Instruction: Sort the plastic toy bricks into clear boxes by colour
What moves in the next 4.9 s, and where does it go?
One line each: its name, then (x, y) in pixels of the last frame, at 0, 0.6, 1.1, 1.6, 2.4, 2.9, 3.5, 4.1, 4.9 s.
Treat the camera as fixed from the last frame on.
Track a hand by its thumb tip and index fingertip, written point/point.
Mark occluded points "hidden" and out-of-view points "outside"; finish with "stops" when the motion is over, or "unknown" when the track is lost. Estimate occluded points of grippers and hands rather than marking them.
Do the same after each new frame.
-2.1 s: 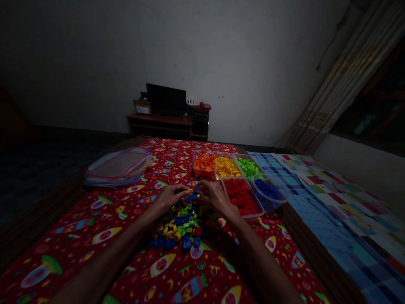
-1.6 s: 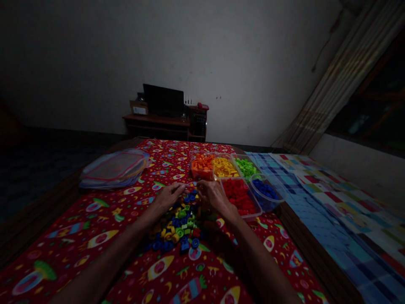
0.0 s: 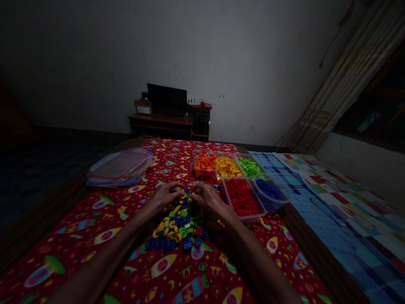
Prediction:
left hand: (186, 193)/(185, 189) (188, 190)/(186, 192) (165, 184)/(168, 185) (164, 186)/(168, 186) (170, 190)/(174, 186) (178, 194)/(182, 188) (186, 195)/(193, 191) (195, 194)/(197, 191) unknown
right hand: (192, 196)/(190, 192) (193, 198)/(189, 193) (229, 166)/(227, 168) (227, 163)/(223, 161) unknown

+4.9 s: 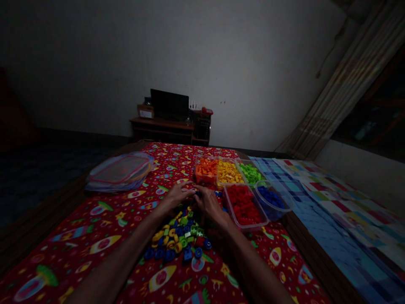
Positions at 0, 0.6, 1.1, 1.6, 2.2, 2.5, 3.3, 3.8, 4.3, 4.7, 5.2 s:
blue toy brick: (197, 193) (200, 189) (231, 176) hidden hidden hidden hidden hidden hidden hidden hidden
red toy brick: hidden hidden hidden hidden hidden hidden hidden hidden hidden (197, 205) (220, 193)
right hand: (195, 196)/(193, 187) (200, 188)/(196, 187) (232, 173)/(233, 171) (257, 179)/(252, 177) (213, 201)/(211, 202) (212, 210)/(208, 211) (206, 209)/(204, 213) (205, 208)/(203, 205) (200, 215)/(197, 214) (201, 204)/(196, 202) (222, 198)/(213, 190)

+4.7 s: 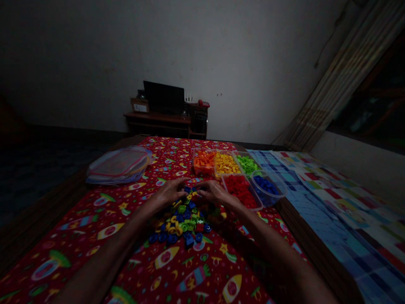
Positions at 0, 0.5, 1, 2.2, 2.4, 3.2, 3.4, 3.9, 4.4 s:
red toy brick: (196, 194) (217, 182) hidden hidden hidden hidden hidden hidden hidden
left hand: (188, 194)/(191, 181) (195, 188)/(197, 185) (182, 185)/(182, 182) (172, 245)/(179, 208) (181, 260)/(188, 218) (176, 195)/(182, 194) (178, 199)/(182, 197) (177, 198)/(179, 192) (176, 190)/(177, 185)
right hand: (199, 193)/(194, 191) (219, 186)/(210, 180) (243, 188)/(236, 177) (202, 211)/(200, 196) (199, 207)/(196, 193) (208, 197)/(203, 199) (207, 190)/(203, 192) (204, 185)/(201, 183) (200, 195)/(196, 195)

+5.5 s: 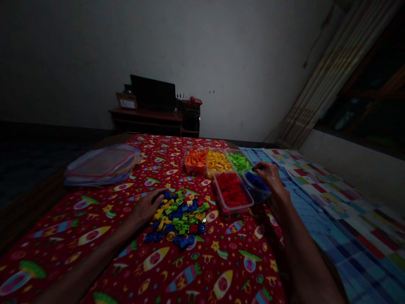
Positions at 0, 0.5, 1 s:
right hand: (256, 170)/(252, 170) (206, 191)/(199, 186) (196, 199)/(195, 199)

